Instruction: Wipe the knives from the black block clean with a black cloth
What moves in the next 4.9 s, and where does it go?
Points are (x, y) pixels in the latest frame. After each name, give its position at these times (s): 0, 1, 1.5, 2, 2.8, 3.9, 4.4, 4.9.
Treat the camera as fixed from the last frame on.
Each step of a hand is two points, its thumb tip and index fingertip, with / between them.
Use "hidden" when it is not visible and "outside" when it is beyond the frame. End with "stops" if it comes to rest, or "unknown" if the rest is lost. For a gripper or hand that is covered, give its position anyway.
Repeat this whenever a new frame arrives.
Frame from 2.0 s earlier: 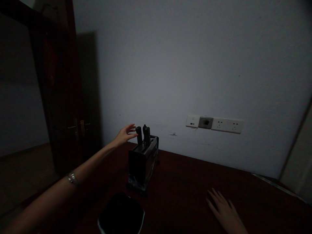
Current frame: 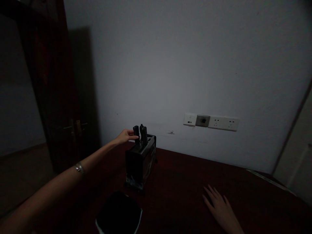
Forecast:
steel cleaver with black handle: (137, 138) (134, 130) (131, 120) (130, 113) (192, 167) (199, 170) (201, 176) (213, 177)
left hand: (139, 138)/(139, 137) (135, 117)/(137, 115) (133, 103)/(134, 102) (135, 87)/(135, 88) (198, 161)/(198, 156) (200, 197)/(214, 193) (199, 214)/(210, 211) outside
right hand: (205, 199)/(203, 191) (204, 200)/(203, 190) (204, 200)/(202, 191) (209, 185)/(206, 181) (212, 171)/(200, 178) (205, 174)/(200, 180) (203, 176)/(197, 188) (216, 177)/(212, 186)

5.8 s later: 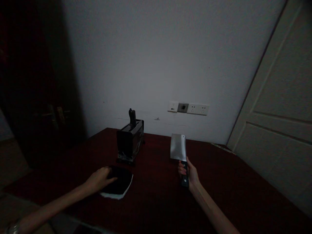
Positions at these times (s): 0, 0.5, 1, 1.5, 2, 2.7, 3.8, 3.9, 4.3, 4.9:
steel cleaver with black handle: (179, 154) (180, 156) (178, 158) (174, 161) (175, 162) (176, 163) (175, 158) (175, 158) (175, 158) (174, 162)
black cloth with white underside: (117, 182) (119, 182) (138, 172) (173, 144) (174, 138) (175, 138) (178, 148) (176, 147) (176, 144) (171, 138)
left hand: (115, 177)/(111, 178) (115, 179)/(114, 177) (133, 167)/(133, 168) (170, 149)/(172, 146) (180, 150)/(179, 137) (183, 158)/(180, 138) (188, 176)/(186, 152) (187, 175)/(185, 151) (187, 166)/(184, 145) (181, 157)/(178, 139)
right hand: (184, 157)/(183, 162) (185, 160)/(184, 164) (183, 160)/(182, 166) (179, 161)/(176, 169) (181, 160)/(175, 170) (182, 160)/(177, 173) unknown

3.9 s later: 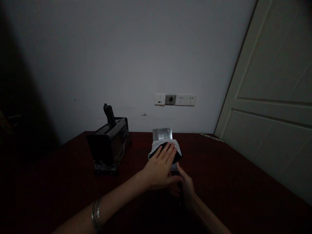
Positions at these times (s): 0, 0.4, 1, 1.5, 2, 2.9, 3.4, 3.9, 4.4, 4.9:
steel cleaver with black handle: (166, 159) (166, 160) (165, 165) (165, 166) (164, 165) (164, 166) (165, 166) (165, 164) (165, 165) (171, 161)
black cloth with white underside: (165, 151) (164, 146) (157, 139) (155, 138) (157, 140) (158, 142) (159, 146) (159, 148) (157, 147) (158, 152)
left hand: (182, 181)/(177, 150) (181, 168)/(175, 142) (173, 159)/(167, 135) (170, 155)/(165, 134) (166, 153)/(171, 141) (162, 150)/(171, 140) (169, 154)/(170, 135) (170, 158)/(172, 139) (168, 155)/(169, 136) (167, 160)/(172, 142)
right hand: (176, 163)/(173, 183) (176, 162)/(173, 180) (173, 164)/(167, 180) (173, 165)/(168, 181) (173, 165)/(168, 180) (172, 165)/(168, 180) (173, 164)/(167, 180) (174, 164)/(170, 178) (174, 164)/(170, 179) (177, 161)/(175, 175)

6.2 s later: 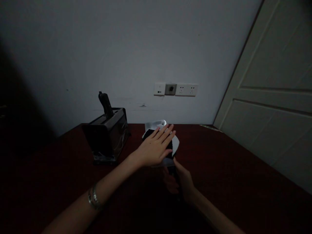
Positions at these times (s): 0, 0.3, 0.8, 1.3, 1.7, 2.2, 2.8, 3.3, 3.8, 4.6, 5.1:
steel cleaver with black handle: (163, 157) (160, 162) (159, 163) (159, 162) (165, 145) (161, 153) (159, 157) (167, 151) (168, 149) (165, 149) (164, 149)
black cloth with white underside: (161, 142) (157, 139) (152, 134) (153, 135) (161, 141) (150, 133) (148, 130) (154, 133) (155, 136) (159, 138) (161, 140)
right hand: (172, 157)/(166, 172) (169, 158)/(163, 176) (168, 161)/(163, 178) (169, 160)/(164, 176) (171, 147)/(169, 159) (167, 152)/(166, 165) (168, 155)/(166, 171) (174, 151)/(172, 165) (176, 148)/(174, 162) (175, 149)/(172, 164) (174, 150)/(170, 166)

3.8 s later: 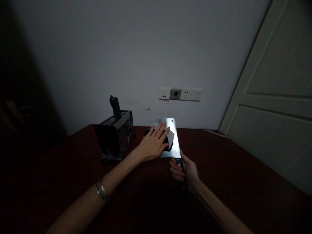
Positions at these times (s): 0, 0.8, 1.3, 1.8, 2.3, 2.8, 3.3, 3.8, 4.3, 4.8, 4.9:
steel cleaver with black handle: (171, 150) (169, 150) (167, 150) (167, 154) stops
black cloth with white underside: (159, 138) (163, 140) (165, 141) (163, 137) (162, 142) (161, 147) (160, 134) (155, 129) (162, 128) (161, 128) (158, 126)
right hand: (179, 150)/(177, 163) (178, 151)/(174, 165) (177, 152)/(173, 167) (174, 152)/(173, 167) (173, 153)/(172, 168) stops

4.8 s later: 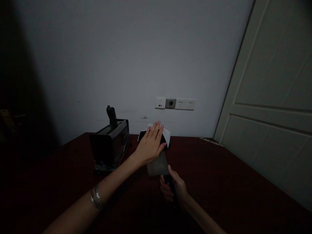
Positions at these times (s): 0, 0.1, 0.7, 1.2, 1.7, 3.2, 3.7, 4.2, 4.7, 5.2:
steel cleaver with black handle: (159, 166) (159, 166) (164, 160) (166, 159) (165, 159) (161, 163) (164, 160) (164, 161) (161, 162) (165, 158)
black cloth with white underside: (154, 138) (152, 136) (153, 141) (155, 151) (155, 153) (157, 156) (159, 154) (159, 145) (152, 141) (140, 140)
left hand: (165, 143)/(164, 126) (162, 140)/(161, 125) (162, 148)/(165, 133) (162, 161)/(169, 144) (163, 166)/(170, 148) (160, 171)/(173, 152) (164, 169)/(173, 150) (167, 155)/(172, 139) (158, 144)/(160, 135) (141, 140)/(142, 137)
right hand: (168, 164)/(163, 181) (168, 164)/(164, 181) (173, 160)/(171, 175) (173, 160)/(171, 174) (173, 160)/(171, 174) (169, 162)/(167, 176) (172, 159)/(169, 174) (170, 160)/(169, 173) (168, 162)/(167, 175) (172, 159)/(169, 172)

